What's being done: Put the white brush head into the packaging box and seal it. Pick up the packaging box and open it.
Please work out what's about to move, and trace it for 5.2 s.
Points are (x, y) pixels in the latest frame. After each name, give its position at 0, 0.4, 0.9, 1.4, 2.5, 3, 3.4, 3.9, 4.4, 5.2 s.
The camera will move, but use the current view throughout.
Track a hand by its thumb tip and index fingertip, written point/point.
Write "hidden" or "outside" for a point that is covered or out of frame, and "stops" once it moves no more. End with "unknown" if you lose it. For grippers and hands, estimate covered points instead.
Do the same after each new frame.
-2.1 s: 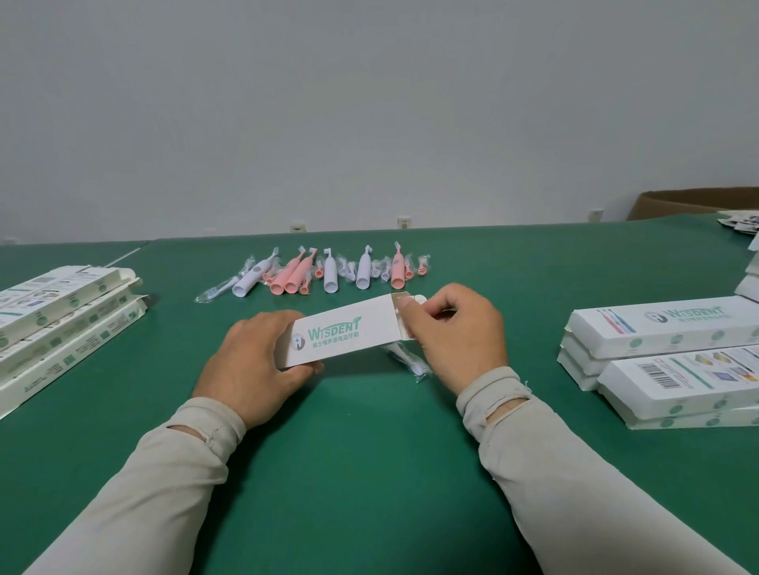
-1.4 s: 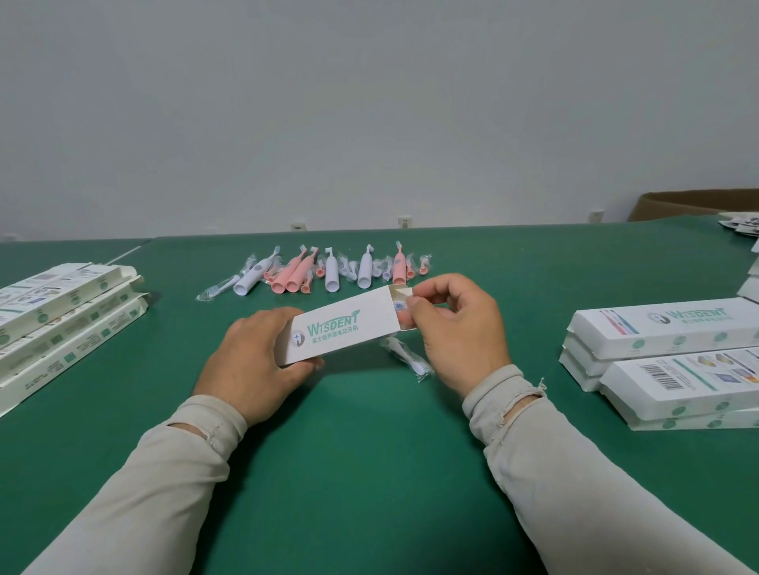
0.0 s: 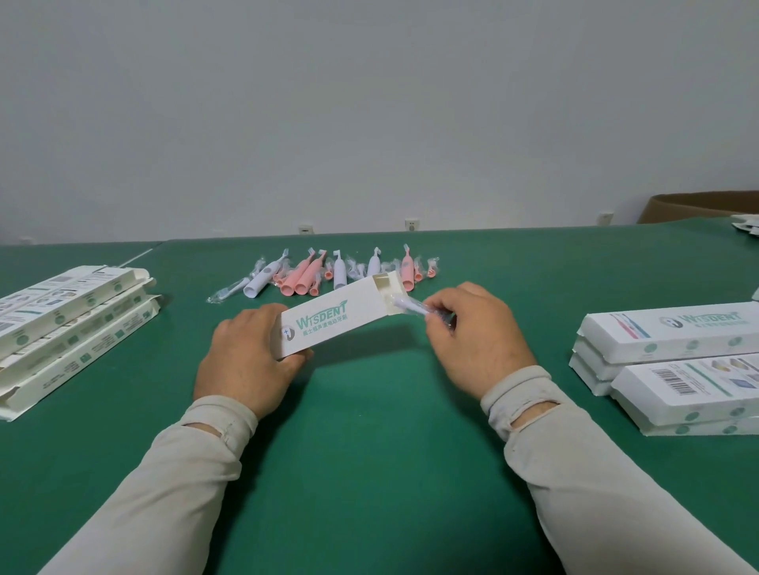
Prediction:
white Wisdent toothbrush box: (334, 315) (347, 328) (357, 331) (356, 330) (351, 322) (362, 310) (427, 273) (733, 357) (698, 368) (698, 368)
white Wisdent toothbrush box: (69, 301) (69, 301) (69, 301) (69, 301) (69, 301) (69, 301) (69, 301) (69, 301) (69, 301) (33, 311)
left hand: (306, 345)/(287, 315) (312, 353)/(301, 312) (322, 358)/(314, 315) (325, 361)/(316, 319) (328, 356)/(314, 315) (326, 360)/(317, 306) (399, 334)/(374, 299) (732, 390)/(700, 351) (524, 330)/(502, 316) outside
right hand: (432, 308)/(422, 307) (436, 300)/(432, 305) (414, 306)/(419, 314) (417, 328)/(412, 285) (412, 305)/(410, 298) (426, 300)/(428, 286) (465, 360)/(457, 361) unknown

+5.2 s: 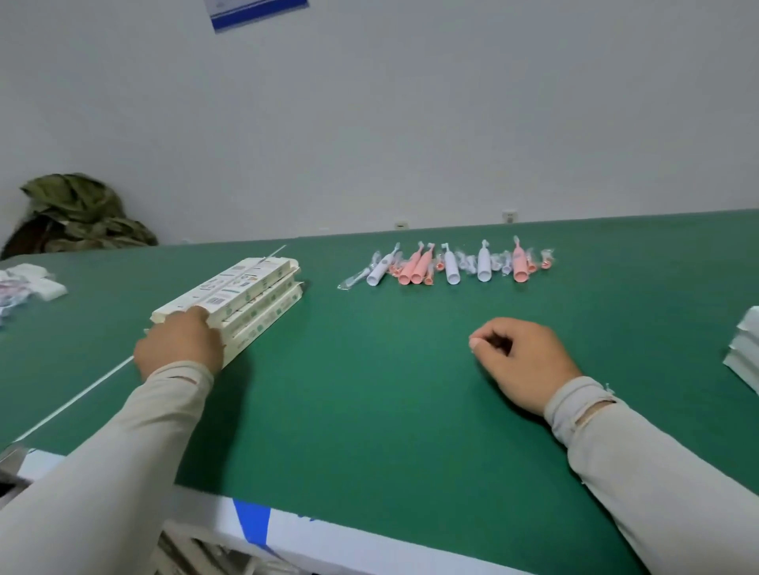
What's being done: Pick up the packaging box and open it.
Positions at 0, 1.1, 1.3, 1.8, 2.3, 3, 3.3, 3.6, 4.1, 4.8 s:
white Wisdent toothbrush box: (243, 289) (257, 286) (249, 272) (555, 254) (530, 259) (428, 283) (432, 290) (444, 278) (439, 295) (455, 281)
left hand: (204, 330)/(207, 326) (237, 312)/(230, 318) (218, 286)/(220, 309) (495, 316)/(506, 290) (527, 328)/(525, 334) (451, 267)/(452, 280) (453, 270)/(460, 288) (483, 279)/(485, 290) (436, 264)/(475, 289) (479, 269)/(499, 278)
right hand: (473, 343)/(473, 352) (475, 342)/(477, 353) (477, 338)/(477, 349) (531, 286)/(518, 306) (541, 296)/(519, 296) (483, 316)/(491, 320) (484, 326)/(494, 320) (492, 330)/(507, 324) (483, 338)/(484, 319) (497, 324)/(509, 320)

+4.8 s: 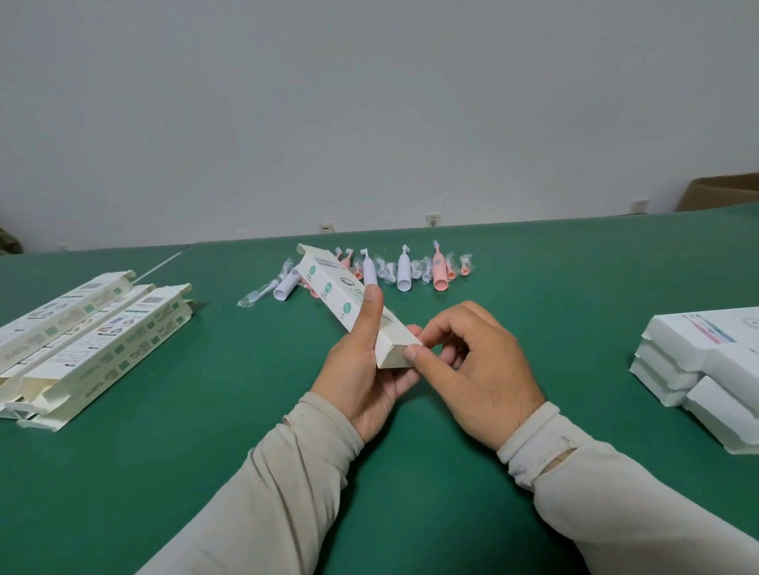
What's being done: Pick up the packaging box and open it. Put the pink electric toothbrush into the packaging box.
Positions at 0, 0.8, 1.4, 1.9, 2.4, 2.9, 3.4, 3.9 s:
white Wisdent toothbrush box: (355, 303) (417, 324) (405, 329) (363, 306) (340, 292) (344, 291) (372, 295) (371, 327)
pink electric toothbrush: (439, 269) (439, 269) (439, 269) (439, 269) (438, 263) (467, 276) (468, 350) (533, 288)
left hand: (386, 285)/(410, 295) (412, 352)/(374, 317) (407, 353)/(369, 329) (358, 330)/(320, 311) (336, 314)/(298, 300) (339, 314)/(304, 300) (355, 342)/(324, 305) (332, 364)/(318, 321)
right hand: (409, 349)/(422, 344) (475, 303)/(459, 312) (470, 325)/(455, 307) (477, 277)/(478, 263) (435, 259)/(433, 263) (464, 277)/(470, 285) (468, 360)/(488, 358) (526, 270)/(532, 306)

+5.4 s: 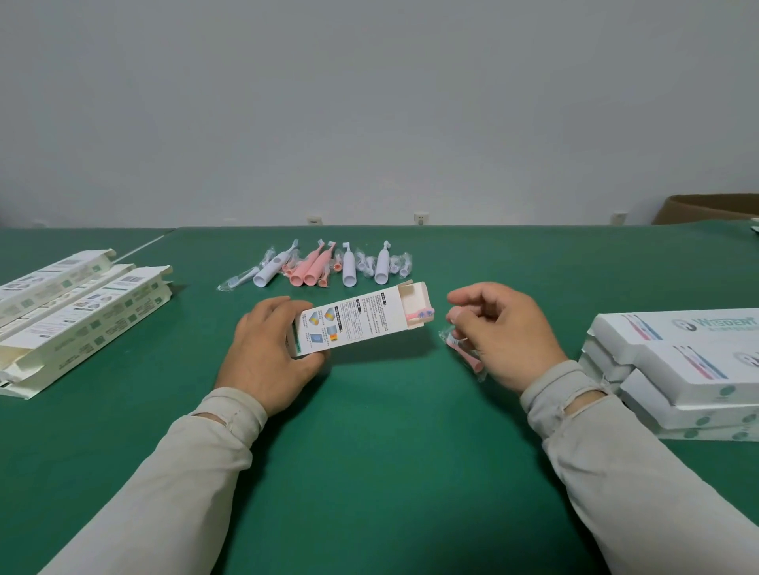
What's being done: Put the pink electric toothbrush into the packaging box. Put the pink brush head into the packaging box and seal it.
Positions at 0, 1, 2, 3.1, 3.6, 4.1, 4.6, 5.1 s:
white Wisdent toothbrush box: (353, 320) (363, 326) (353, 320) (361, 322) (362, 323) (363, 324) (366, 326) (367, 330)
wrapped pink brush head: (465, 354) (465, 354) (465, 354) (459, 290) (441, 300) (435, 310) (433, 315) (431, 318)
left hand: (316, 353)/(312, 310) (328, 354)/(315, 305) (319, 349)/(308, 309) (326, 352)/(318, 311) (329, 354)/(322, 312) stops
right hand: (453, 310)/(449, 300) (421, 329)/(413, 330) (488, 317)/(481, 315) (462, 292)/(470, 268) (449, 303)/(448, 278) (461, 313)/(451, 301) (448, 312)/(440, 304) (439, 310)/(439, 316)

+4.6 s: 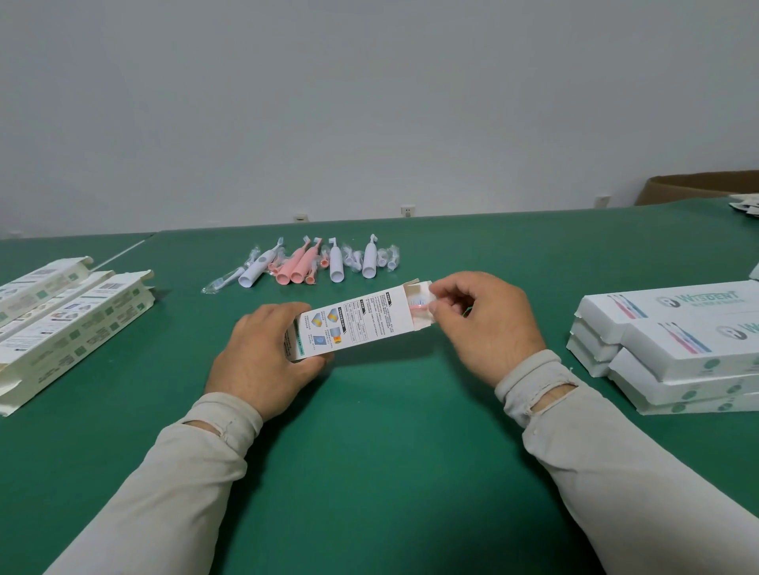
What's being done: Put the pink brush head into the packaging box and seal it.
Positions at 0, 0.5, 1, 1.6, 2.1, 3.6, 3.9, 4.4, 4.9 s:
white Wisdent toothbrush box: (355, 321) (357, 325) (358, 326) (364, 332) (369, 334) (349, 319) (354, 322) stops
wrapped pink brush head: hidden hidden hidden hidden hidden (467, 331) (453, 284) (438, 290) (437, 292)
left hand: (323, 352)/(311, 310) (322, 353)/(311, 309) (322, 354)/(313, 307) (333, 360)/(321, 316) (341, 360)/(330, 316) (320, 349)/(305, 308) (325, 351)/(312, 309) stops
right hand: (436, 303)/(428, 294) (427, 301)/(427, 306) (426, 320)/(433, 325) (420, 314)/(422, 319) (422, 341)/(421, 352) (455, 323)/(459, 318) (448, 278)/(457, 269) (444, 286)/(444, 279) (454, 288)/(446, 290)

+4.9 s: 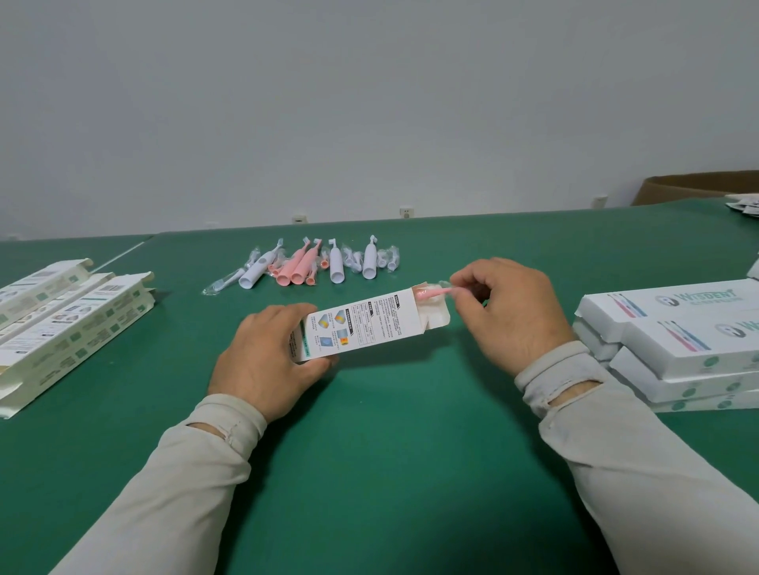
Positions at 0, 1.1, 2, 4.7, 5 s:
white Wisdent toothbrush box: (362, 324) (365, 326) (360, 317) (681, 289) (681, 289)
left hand: (328, 353)/(317, 308) (337, 358)/(325, 313) (334, 352)/(322, 312) (567, 272)/(539, 245) (267, 359)/(256, 350)
right hand: (455, 287)/(448, 289) (448, 307)/(443, 299) (432, 290)/(433, 279) (470, 353)/(473, 360) (417, 352)/(425, 364)

